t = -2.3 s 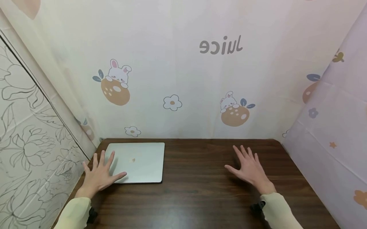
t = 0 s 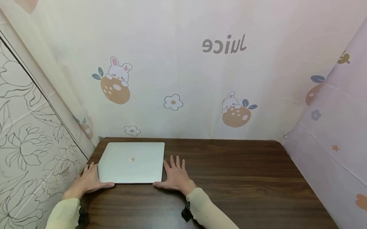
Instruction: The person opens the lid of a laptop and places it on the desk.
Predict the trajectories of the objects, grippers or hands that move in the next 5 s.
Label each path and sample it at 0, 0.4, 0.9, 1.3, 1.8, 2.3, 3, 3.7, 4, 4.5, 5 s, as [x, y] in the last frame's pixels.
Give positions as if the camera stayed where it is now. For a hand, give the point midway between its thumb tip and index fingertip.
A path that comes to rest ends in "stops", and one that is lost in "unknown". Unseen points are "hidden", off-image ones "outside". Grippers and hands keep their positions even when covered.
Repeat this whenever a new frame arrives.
silver laptop: [132, 162] [133, 162] [133, 162] [135, 162] [139, 163] [145, 163] [150, 164] [155, 165] [157, 165] stops
left hand: [108, 173] [109, 174] [109, 174] [112, 174] [117, 175] [122, 176] [128, 176] [133, 176] stops

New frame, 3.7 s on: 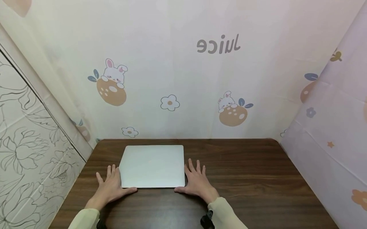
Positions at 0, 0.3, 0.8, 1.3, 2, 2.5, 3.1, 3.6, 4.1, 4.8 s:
silver laptop: [153, 165] [155, 165] [155, 166] [156, 167] [160, 167] [166, 167] [172, 168] [177, 169] [180, 170] [185, 171]

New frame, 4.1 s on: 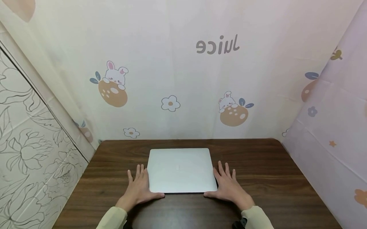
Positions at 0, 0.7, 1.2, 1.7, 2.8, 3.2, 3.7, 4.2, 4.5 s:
silver laptop: [181, 170] [186, 171] [189, 171] [192, 172] stops

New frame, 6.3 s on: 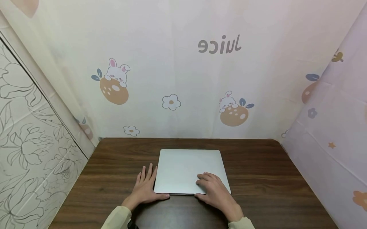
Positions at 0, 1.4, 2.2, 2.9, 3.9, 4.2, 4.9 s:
right hand: [202, 191] [201, 192] [202, 191] [202, 188] [202, 184] [202, 182] [202, 178]

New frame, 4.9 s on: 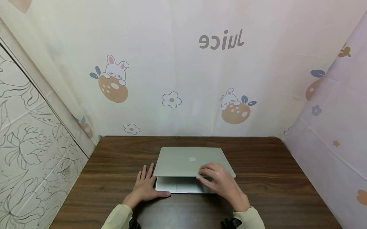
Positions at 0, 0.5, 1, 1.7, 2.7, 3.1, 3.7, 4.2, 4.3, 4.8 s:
right hand: [203, 178] [203, 176] [203, 174] [203, 173] [203, 171] [203, 170] [204, 169] [203, 167] stops

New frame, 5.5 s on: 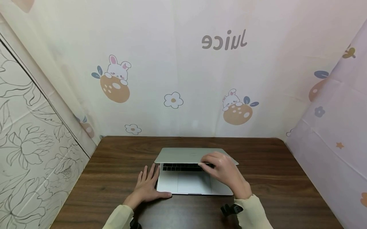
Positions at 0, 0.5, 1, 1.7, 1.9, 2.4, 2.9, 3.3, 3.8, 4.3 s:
right hand: [205, 165] [206, 163] [206, 162] [205, 160] [206, 160] [205, 159] [205, 159] [205, 158] stops

